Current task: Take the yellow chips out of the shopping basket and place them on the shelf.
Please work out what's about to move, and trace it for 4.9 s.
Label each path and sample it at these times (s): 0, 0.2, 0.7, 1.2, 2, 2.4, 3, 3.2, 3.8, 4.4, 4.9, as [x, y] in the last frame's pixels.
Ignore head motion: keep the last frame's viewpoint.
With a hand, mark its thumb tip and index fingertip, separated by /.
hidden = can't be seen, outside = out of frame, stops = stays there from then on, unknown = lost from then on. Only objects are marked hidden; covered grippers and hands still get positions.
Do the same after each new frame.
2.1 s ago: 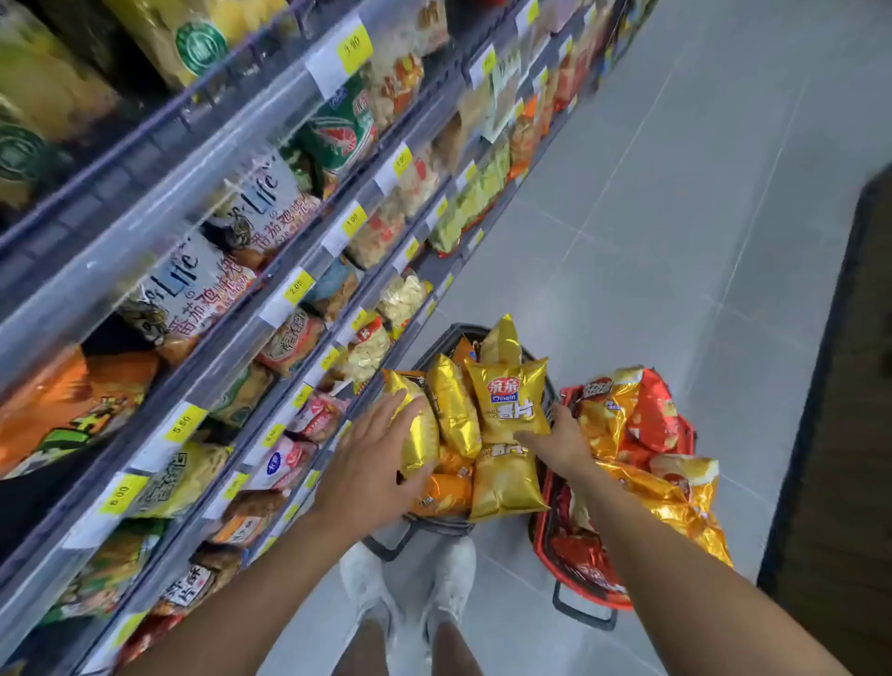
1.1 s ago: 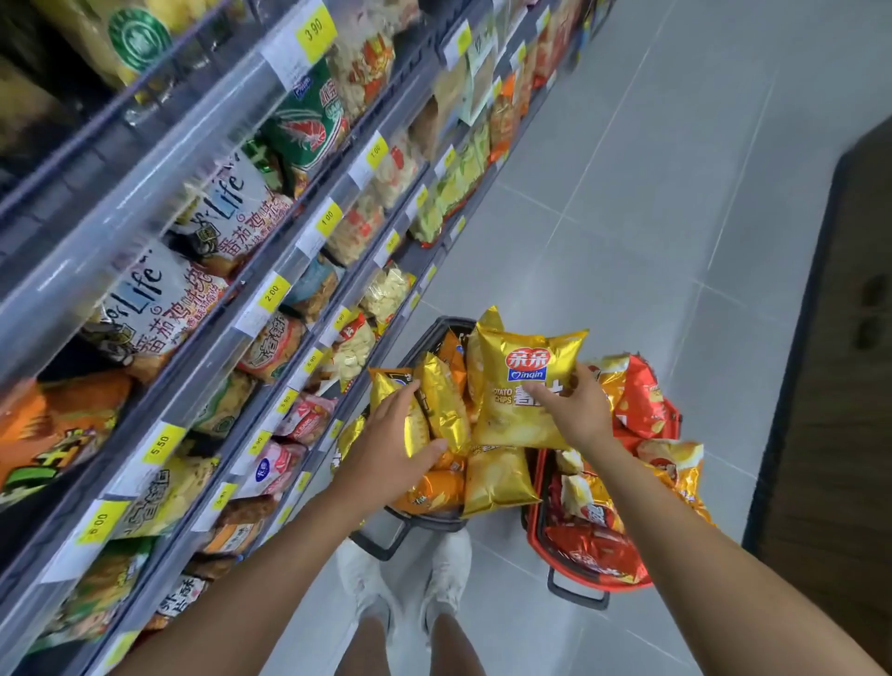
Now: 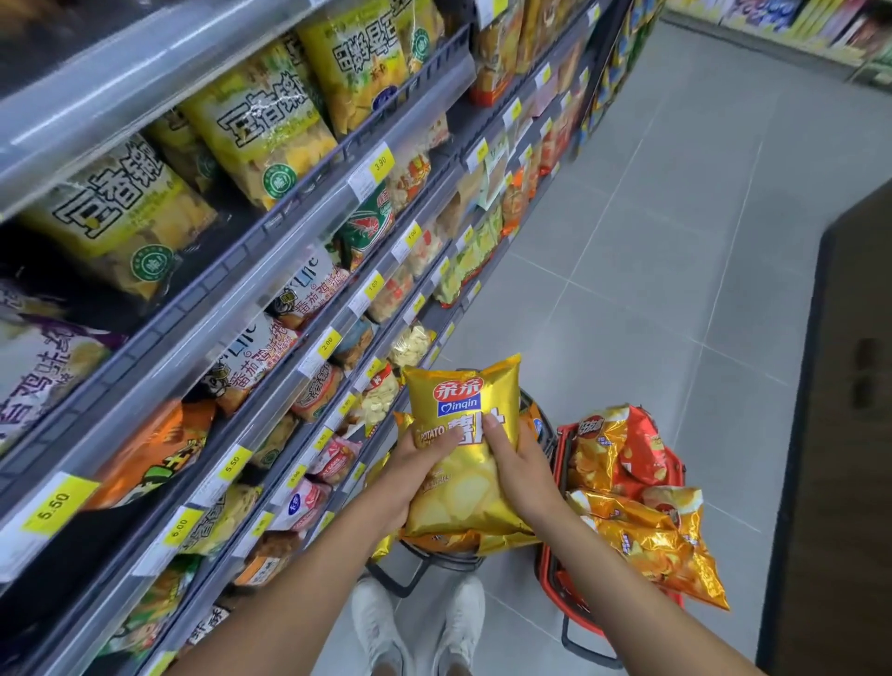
yellow Qinqin potato chip bag: [464, 449] [446, 464] [364, 503] [359, 486] [373, 455] [387, 377] [405, 300] [406, 283] [390, 344] hidden hidden
yellow Qinqin potato chip bag: [459, 437] [459, 437] [459, 437] [455, 429] [483, 417] [520, 366] [580, 294] [612, 267] [725, 207] hidden hidden
left hand: [468, 432]/[452, 418] [450, 455]/[434, 439] [377, 491]/[353, 480] [369, 480]/[342, 470] [384, 451]/[355, 432] [401, 373]/[381, 355] [413, 286]/[411, 260] [412, 281]/[408, 225] [469, 360]/[322, 209] unknown
right hand: [486, 411]/[480, 407] [464, 429]/[458, 427] [435, 453]/[445, 459] [443, 453]/[479, 429] [477, 425]/[506, 409] [530, 388]/[543, 360] [601, 323]/[599, 265] [581, 327]/[611, 234] [732, 336]/[779, 170] unknown

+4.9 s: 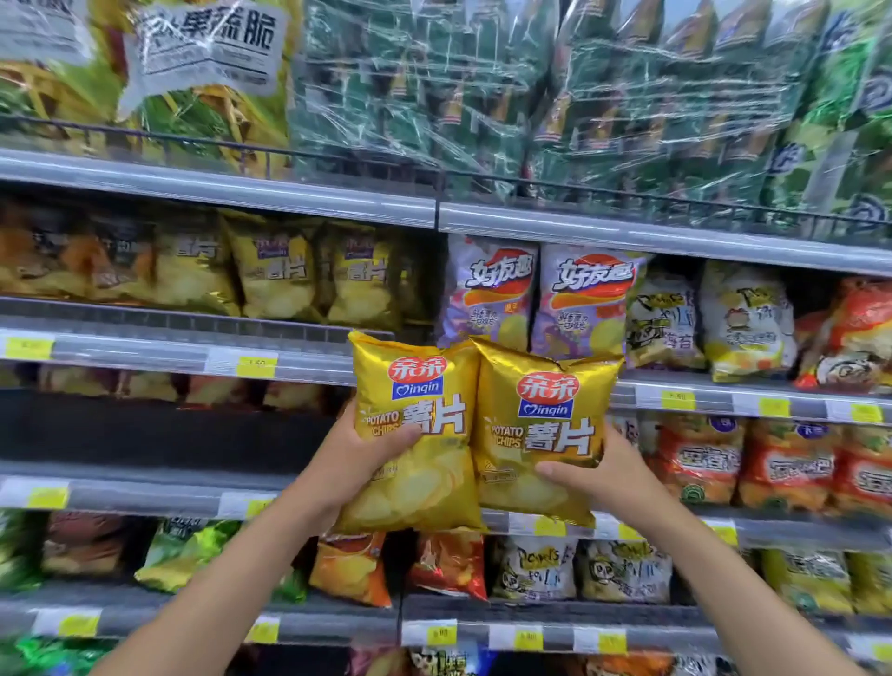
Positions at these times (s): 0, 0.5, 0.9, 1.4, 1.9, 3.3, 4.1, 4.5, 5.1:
yellow Qinqin potato chip bag: [413, 433] [225, 366] [192, 357] [193, 358] [186, 356] [187, 355] [211, 345] [267, 299] [316, 260]
yellow Qinqin potato chip bag: [541, 432] [373, 341] [350, 238] [345, 271] [351, 275] [355, 277] [322, 268] hidden hidden
left hand: [424, 431]/[409, 401] [221, 355]/[236, 340] [184, 346]/[202, 331] [183, 346]/[200, 329] [170, 346]/[198, 329] [175, 345]/[201, 327] [206, 326]/[223, 315] [263, 296]/[275, 270] [288, 283]/[288, 244]
right hand: [534, 471]/[551, 424] [366, 379]/[397, 336] [339, 289]/[363, 246] [340, 310]/[367, 276] [346, 301]/[381, 276] [328, 307]/[377, 293] [334, 307]/[347, 288] [278, 331]/[302, 298] [336, 306]/[346, 260]

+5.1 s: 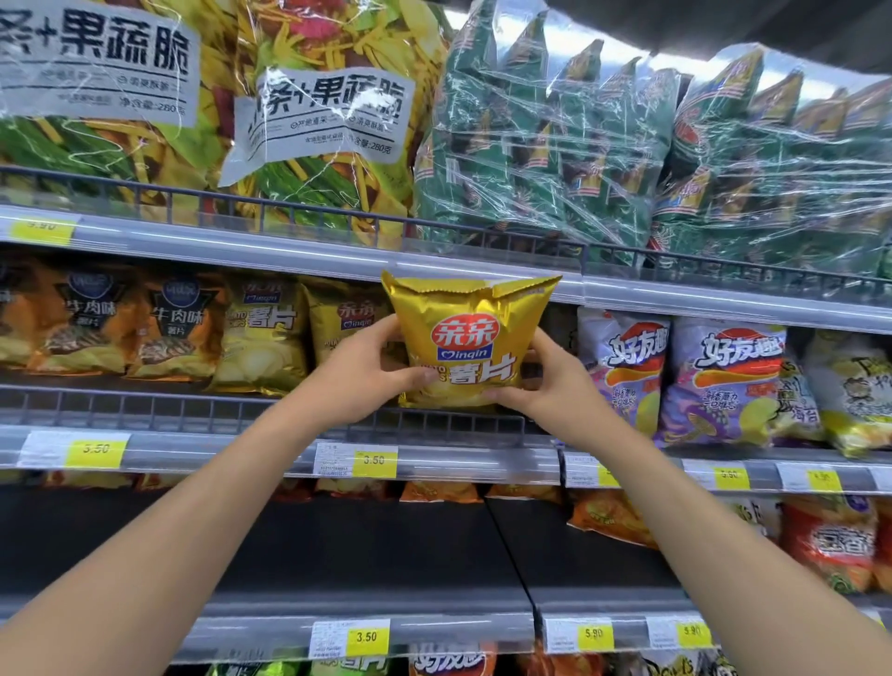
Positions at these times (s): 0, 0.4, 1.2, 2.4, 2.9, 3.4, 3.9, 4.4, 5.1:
left hand: [439, 369]/[434, 323] [437, 377]/[390, 301] [440, 378]/[413, 341] [430, 399]/[395, 357] outside/[578, 605] outside outside outside outside
right hand: [486, 393]/[495, 340] [472, 399]/[525, 321] [471, 401]/[530, 313] [506, 405]/[526, 373] outside/[764, 627] outside outside outside outside

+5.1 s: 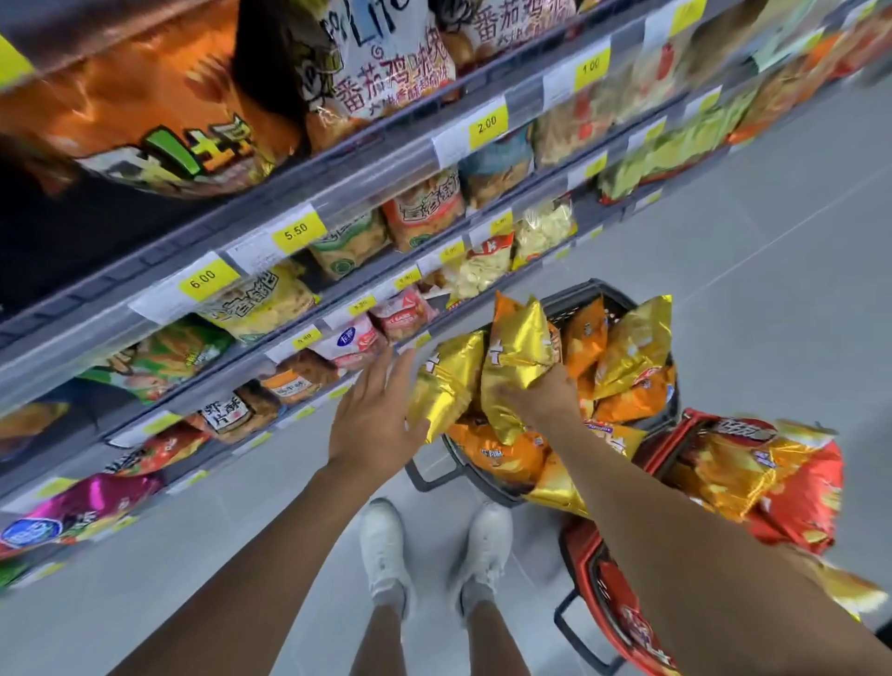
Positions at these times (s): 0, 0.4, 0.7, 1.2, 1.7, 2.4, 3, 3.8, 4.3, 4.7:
yellow Qinqin potato chip bag: [516, 365] [565, 382] [563, 407] [539, 412] [372, 401] [277, 427] [310, 423] [480, 634] hidden hidden
yellow Qinqin potato chip bag: [446, 383] [446, 383] [446, 383] [446, 383] [446, 383] [446, 387] [473, 412] outside hidden hidden
left hand: [427, 413]/[403, 342] [456, 414]/[438, 359] [534, 382]/[526, 371] [529, 397]/[519, 381] [380, 395]/[358, 380] [288, 428]/[266, 403] [312, 425]/[297, 399] unknown
right hand: [490, 383]/[548, 369] [563, 399]/[594, 382] [587, 431]/[578, 400] [567, 435]/[548, 402] [496, 400]/[511, 392] [414, 387]/[479, 377] [457, 432]/[496, 390] outside unknown

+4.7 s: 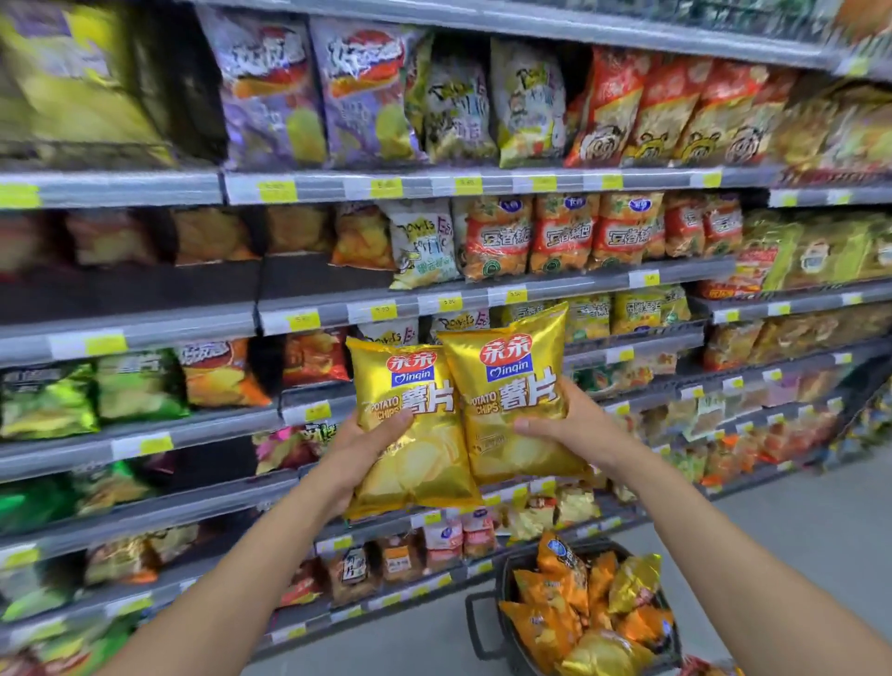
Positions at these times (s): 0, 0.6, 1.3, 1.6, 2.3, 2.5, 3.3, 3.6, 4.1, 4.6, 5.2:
yellow Qinqin potato chip bag: [411, 426] outside outside outside outside outside outside outside outside outside outside
yellow Qinqin potato chip bag: [513, 394] [50, 386] outside outside outside outside outside outside outside outside outside
left hand: [418, 410]/[405, 403] outside outside outside outside outside outside outside outside outside outside
right hand: [511, 420]/[532, 375] [24, 439]/[127, 358] outside outside outside outside outside outside outside outside outside

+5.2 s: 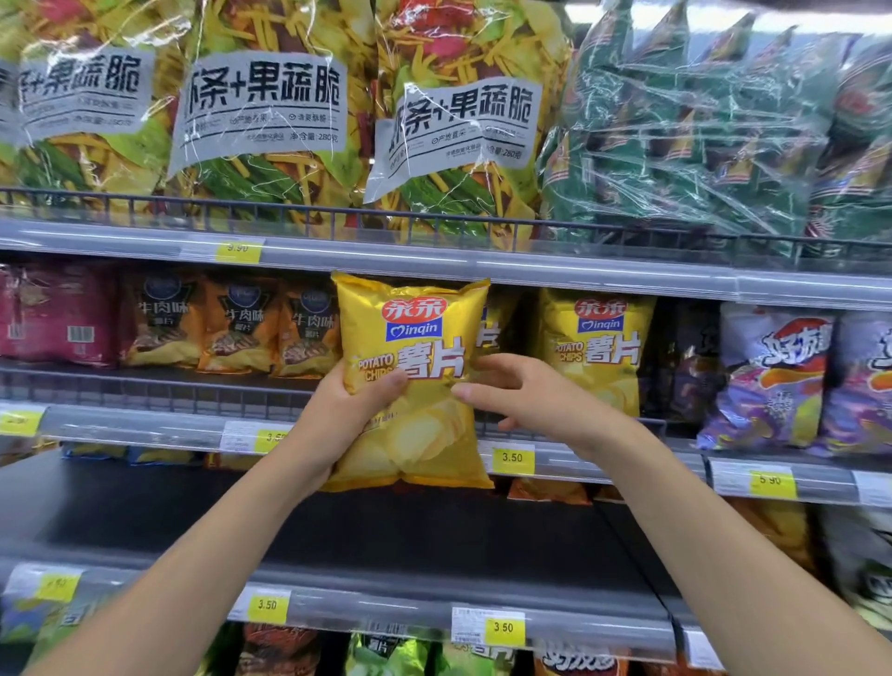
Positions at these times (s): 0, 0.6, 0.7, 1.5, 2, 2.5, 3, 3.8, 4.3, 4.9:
yellow Qinqin potato chip bag: [410, 383] [457, 313] [459, 327] [449, 346] [459, 352] [461, 348] [463, 348] [463, 348] hidden hidden
left hand: [411, 367]/[398, 352] [443, 320]/[425, 279] [441, 344]/[427, 299] [434, 342]/[428, 340] [448, 323]/[429, 342] [446, 329]/[435, 342] [413, 424]/[389, 358] outside unknown
right hand: [452, 384]/[463, 358] [479, 353]/[491, 306] [479, 364]/[490, 317] [464, 344]/[467, 344] [474, 328]/[489, 359] [476, 363]/[499, 351] [500, 430]/[533, 385] outside unknown

